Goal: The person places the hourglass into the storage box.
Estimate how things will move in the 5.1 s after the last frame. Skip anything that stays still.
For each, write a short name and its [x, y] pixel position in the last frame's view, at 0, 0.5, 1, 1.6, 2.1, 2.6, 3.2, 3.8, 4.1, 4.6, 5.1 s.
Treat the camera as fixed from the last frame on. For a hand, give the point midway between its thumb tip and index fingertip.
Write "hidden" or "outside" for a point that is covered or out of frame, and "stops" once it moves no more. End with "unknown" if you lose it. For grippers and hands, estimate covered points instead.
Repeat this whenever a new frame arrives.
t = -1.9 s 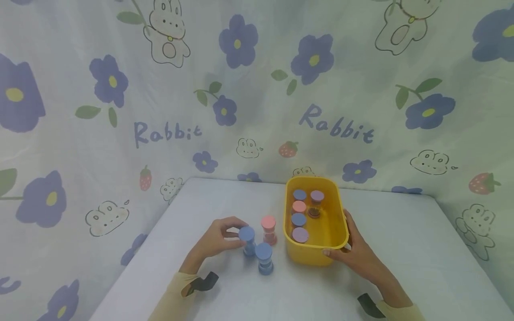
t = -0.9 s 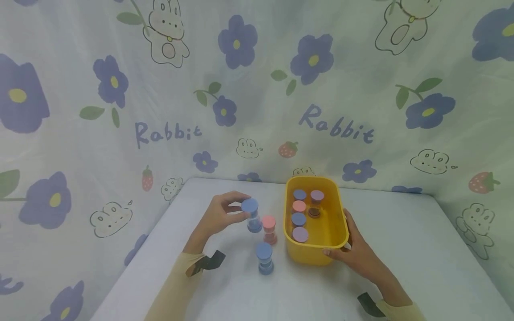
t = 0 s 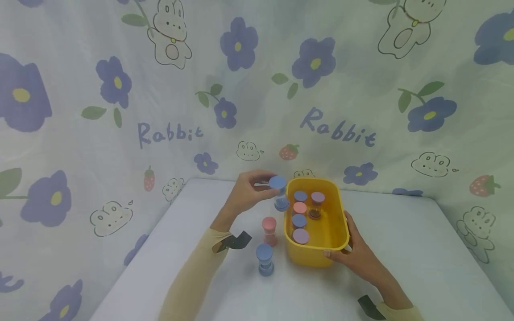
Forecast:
blue hourglass: [279, 193] [297, 191] [311, 195] [318, 200] [320, 205] [319, 209] [317, 213] [318, 217] stops
left hand: [270, 185] [288, 183] [303, 185] [312, 191] [314, 197] [314, 202] [312, 210] [310, 214] [308, 217] [309, 215] [307, 189]

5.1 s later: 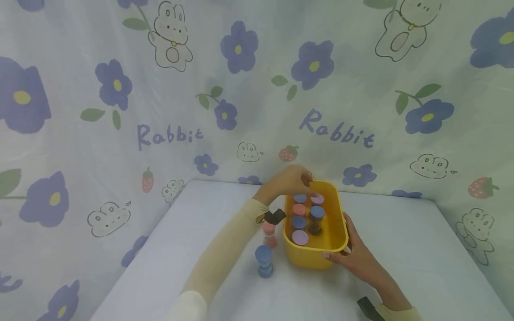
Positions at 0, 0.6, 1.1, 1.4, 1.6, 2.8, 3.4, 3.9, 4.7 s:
pink hourglass: [270, 235] [270, 235] [270, 235] [270, 235] [270, 232] [266, 231] [266, 218] [266, 210] [277, 198]
left hand: [307, 189] [277, 194] [265, 207] [264, 215] [264, 220] [261, 221] [260, 208] [260, 200] [274, 190]

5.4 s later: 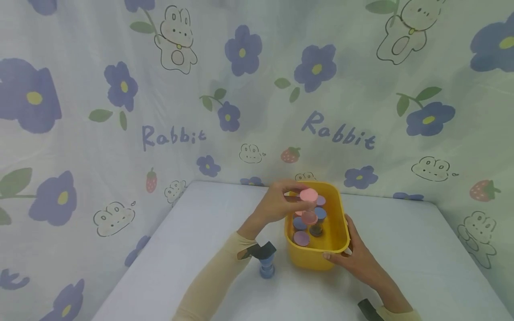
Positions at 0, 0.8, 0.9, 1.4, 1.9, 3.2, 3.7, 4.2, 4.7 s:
pink hourglass: [309, 206] [318, 217] [319, 220] [319, 227] [317, 231] stops
left hand: [305, 198] [316, 210] [316, 213] [314, 222] [313, 225] [312, 232] [312, 231] [304, 217] [274, 213]

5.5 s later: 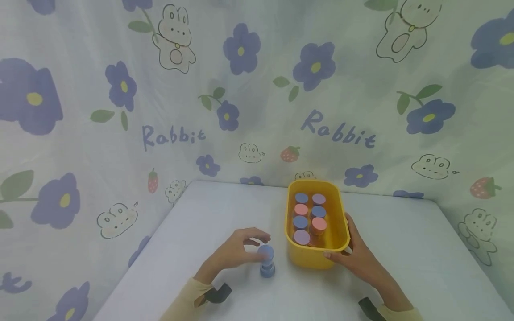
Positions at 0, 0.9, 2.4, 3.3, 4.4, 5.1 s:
blue hourglass: [267, 261] [267, 262] [278, 219] [307, 219] [321, 239] [322, 242]
left hand: [262, 248] [262, 256] [273, 211] [305, 211] [319, 236] [319, 244]

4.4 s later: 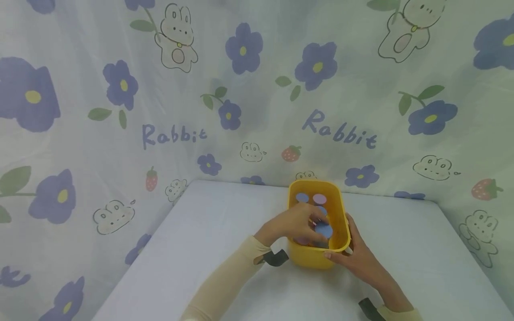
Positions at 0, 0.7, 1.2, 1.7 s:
left hand: [320, 236] [320, 244] stops

